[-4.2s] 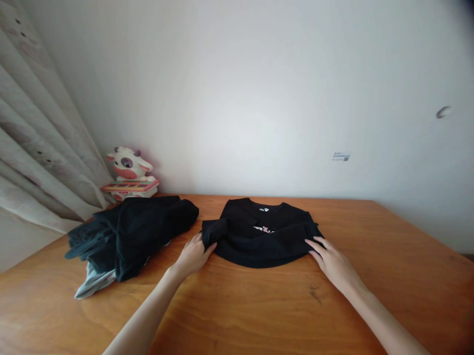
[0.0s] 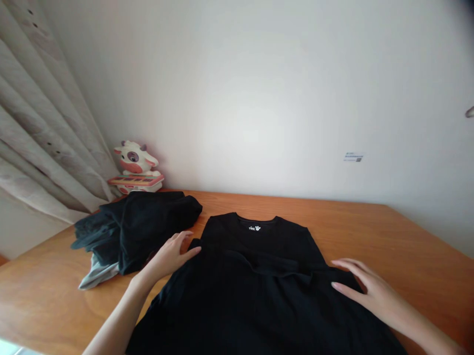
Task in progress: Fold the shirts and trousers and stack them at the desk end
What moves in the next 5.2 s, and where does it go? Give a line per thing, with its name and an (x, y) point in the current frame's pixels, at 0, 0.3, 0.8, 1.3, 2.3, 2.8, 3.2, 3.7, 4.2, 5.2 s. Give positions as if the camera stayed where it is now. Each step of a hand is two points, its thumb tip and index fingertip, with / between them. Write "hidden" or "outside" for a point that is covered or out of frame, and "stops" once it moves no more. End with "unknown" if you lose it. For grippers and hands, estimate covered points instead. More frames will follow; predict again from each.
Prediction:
black T-shirt with small white neck logo: (259, 291) (261, 290) (262, 290) (269, 272) (258, 261) (261, 268) (261, 282) (261, 278) (259, 276) (260, 280)
left hand: (200, 246)/(195, 234) (205, 242)/(203, 242) (200, 237)/(194, 239) (190, 204)/(188, 201) (196, 201)/(192, 198) (177, 273)/(161, 277) (172, 301)/(171, 282) (256, 244)/(252, 232) (221, 228)/(215, 219) (234, 245)/(233, 239)
right hand: (336, 280)/(333, 264) (337, 268)/(338, 272) (338, 269)/(353, 278) (345, 229)/(348, 230) (305, 206)/(310, 208) (354, 302)/(357, 300) unknown

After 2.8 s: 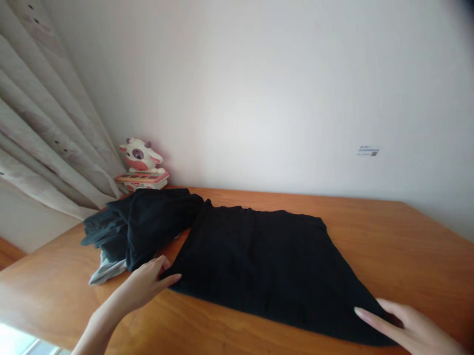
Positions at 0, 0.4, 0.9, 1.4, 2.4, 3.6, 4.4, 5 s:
black T-shirt with small white neck logo: (268, 268) (268, 284) (269, 278) (267, 276) (267, 281) (290, 264) (381, 291) (464, 316)
left hand: (183, 271)/(167, 276) (178, 300)/(178, 281) (262, 243)/(258, 230) (226, 226)/(220, 216) (240, 244)/(239, 238) (273, 279)/(278, 284) (276, 284)/(282, 293) (272, 288)/(285, 277)

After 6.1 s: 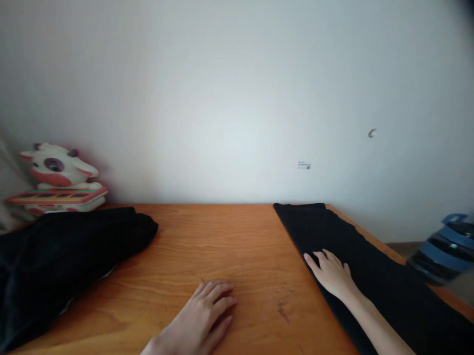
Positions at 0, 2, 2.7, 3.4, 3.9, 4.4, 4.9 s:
black 'Remain free' T-shirt with white trim: (74, 254) (179, 244) (215, 278) (213, 252) (209, 260) (212, 258) (210, 271)
left hand: (227, 318)/(240, 305) (187, 273)/(202, 262) (215, 287)/(215, 287) (172, 248)/(173, 254) (188, 273)/(191, 271) (218, 301)/(214, 299) (171, 255)/(174, 258)
right hand: (304, 254)/(308, 251) (225, 287)/(230, 291) (235, 267)/(239, 253) (255, 255)/(262, 255) (250, 258)/(249, 250) (235, 268)/(234, 271) (226, 287)/(234, 301)

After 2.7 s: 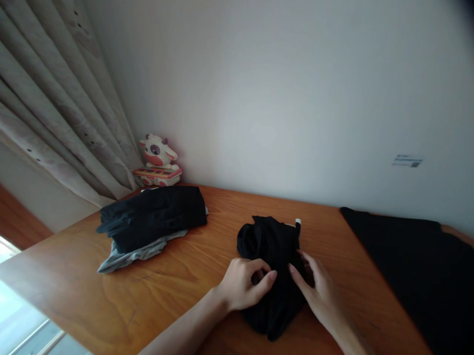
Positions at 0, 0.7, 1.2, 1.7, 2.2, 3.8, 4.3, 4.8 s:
black 'Remain free' T-shirt with white trim: (271, 268) (273, 242) (269, 250) (270, 248) (269, 260) (289, 261) (288, 288) (292, 315)
left hand: (274, 278)/(272, 278) (234, 228)/(234, 233) (248, 255)/(252, 254) (275, 292)/(270, 288) (230, 233)/(231, 236) (208, 218)/(207, 215) (237, 234)/(225, 219) (246, 272)/(262, 262)
right hand: (292, 265)/(296, 252) (322, 261)/(331, 264) (314, 262)/(314, 253) (296, 267)/(293, 269) (285, 282)/(293, 301) (366, 258)/(374, 259) (294, 311)/(298, 317) (298, 276)/(295, 253)

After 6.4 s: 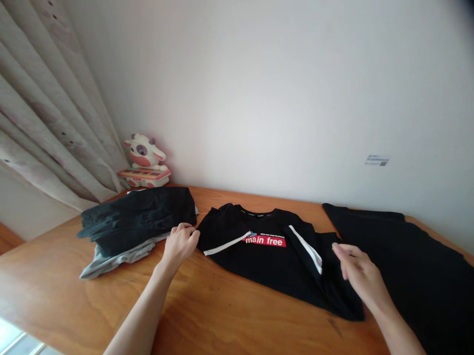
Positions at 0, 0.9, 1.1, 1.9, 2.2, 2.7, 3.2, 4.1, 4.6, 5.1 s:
black 'Remain free' T-shirt with white trim: (270, 251) (286, 261) (281, 263) (266, 295) (266, 294) (269, 293) (268, 285) (267, 256) (268, 275) (262, 291)
left hand: (197, 229)/(200, 232) (188, 224)/(189, 220) (195, 232)/(203, 215) (219, 233)/(219, 227) (215, 237)/(220, 227) (209, 230)/(215, 225) (204, 269)/(208, 265) (224, 243)/(222, 231) (211, 226)/(208, 220) (186, 243)/(179, 250)
right hand: (334, 246)/(341, 267) (400, 257)/(401, 245) (384, 256)/(392, 245) (299, 255)/(300, 242) (301, 253)/(300, 243) (325, 250)/(331, 262) (350, 308)/(348, 319) (324, 267)/(323, 264) (307, 235)/(309, 229) (321, 263)/(317, 254)

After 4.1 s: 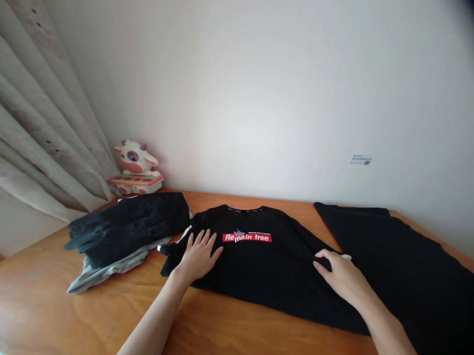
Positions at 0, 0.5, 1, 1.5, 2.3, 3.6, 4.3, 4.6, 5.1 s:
black 'Remain free' T-shirt with white trim: (263, 258) (265, 278) (259, 293) (258, 290) (261, 263) (262, 272) stops
left hand: (220, 247)/(217, 235) (207, 231)/(203, 225) (181, 250)/(174, 257) (216, 233)/(213, 231) (227, 191)/(225, 188) (196, 231)/(195, 240) (201, 235)/(195, 236) (188, 211)/(187, 214) (190, 224)/(185, 212)
right hand: (318, 265)/(317, 262) (300, 235)/(302, 229) (315, 262)/(311, 254) (298, 243)/(299, 243) (292, 201)/(295, 195) (273, 248)/(275, 247) (270, 251)/(268, 248) stops

